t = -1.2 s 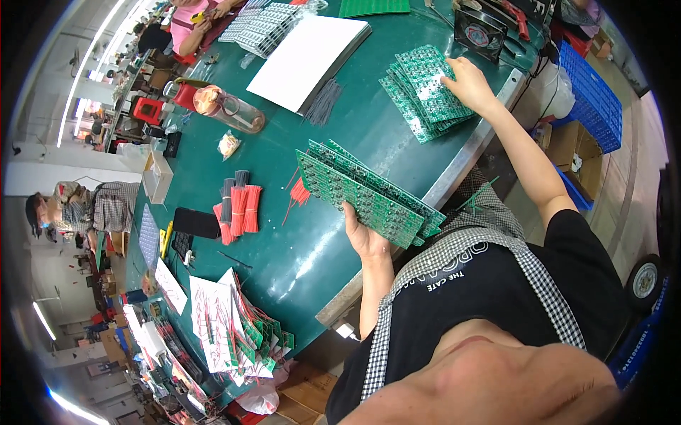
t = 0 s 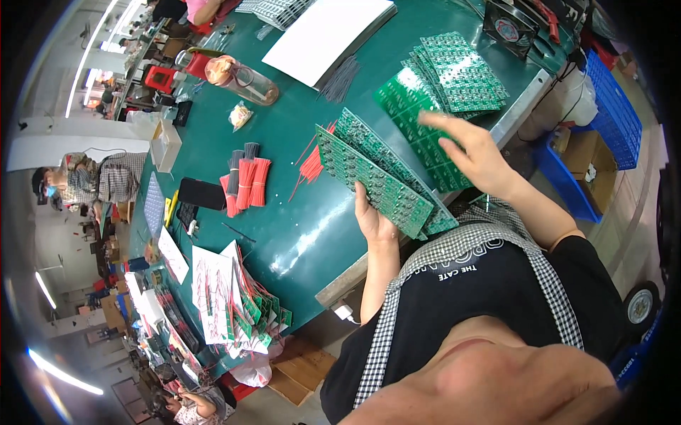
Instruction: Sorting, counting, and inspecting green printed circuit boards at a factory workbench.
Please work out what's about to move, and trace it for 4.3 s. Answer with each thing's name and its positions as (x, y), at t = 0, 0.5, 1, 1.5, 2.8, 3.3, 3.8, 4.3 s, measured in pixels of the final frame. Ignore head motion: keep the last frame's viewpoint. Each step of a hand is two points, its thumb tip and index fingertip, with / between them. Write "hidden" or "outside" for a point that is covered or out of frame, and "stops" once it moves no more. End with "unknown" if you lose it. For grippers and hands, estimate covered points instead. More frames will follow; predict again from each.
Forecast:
green circuit board panel: (424, 125) (460, 67) (462, 72) (462, 72) hidden hidden hidden hidden
green circuit board panel: hidden hidden (383, 136) (378, 150) (455, 74) (462, 73) hidden hidden
green circuit board panel: hidden hidden hidden hidden (379, 171) (397, 120) (456, 74) (463, 71)
green circuit board panel: hidden hidden hidden hidden hidden (401, 147) (412, 145) (407, 115)
green circuit board panel: (372, 183) (362, 182) (378, 172) (373, 178) (375, 185) (397, 173) (403, 169) (406, 167)
left hand: (354, 184)/(366, 164) (343, 187)/(355, 166) (360, 179)/(368, 159) (362, 182)/(372, 160) (376, 193)/(367, 167) (395, 183)/(373, 160) (396, 178)/(379, 154) (401, 178)/(377, 153)
right hand: (446, 137)/(435, 117) (472, 65)/(466, 56) (429, 137)/(420, 137) (409, 169)/(394, 159) (478, 59)/(479, 47) (436, 134)/(425, 123) (491, 66)/(489, 56) (440, 126)/(439, 130)

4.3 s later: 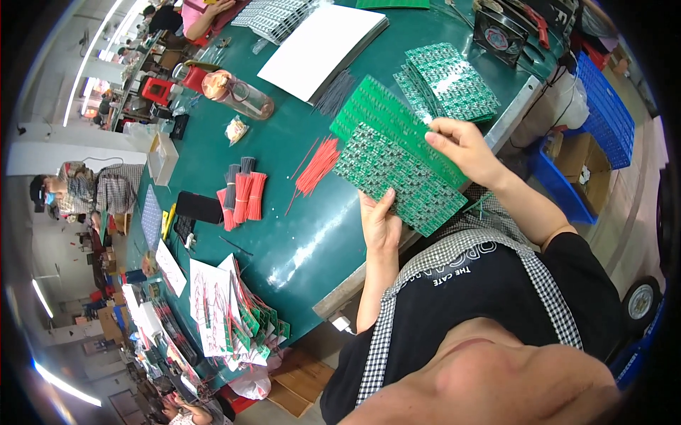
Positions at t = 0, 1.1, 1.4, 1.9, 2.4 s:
green circuit board panel: (398, 127) (427, 83) hidden hidden hidden
green circuit board panel: (398, 178) (450, 66) (445, 78) (453, 80) (444, 81)
narrow green circuit board strip: hidden (369, 188) (373, 168) (428, 70) hidden
left hand: (393, 189)/(370, 165) (371, 186)/(344, 163) (382, 173)/(343, 152) (433, 73)/(414, 58) (421, 83)/(392, 91)
right hand: (430, 137)/(429, 142) (473, 73)/(468, 60) (466, 73)/(467, 61) (466, 61)/(467, 62) (454, 64)/(450, 70)

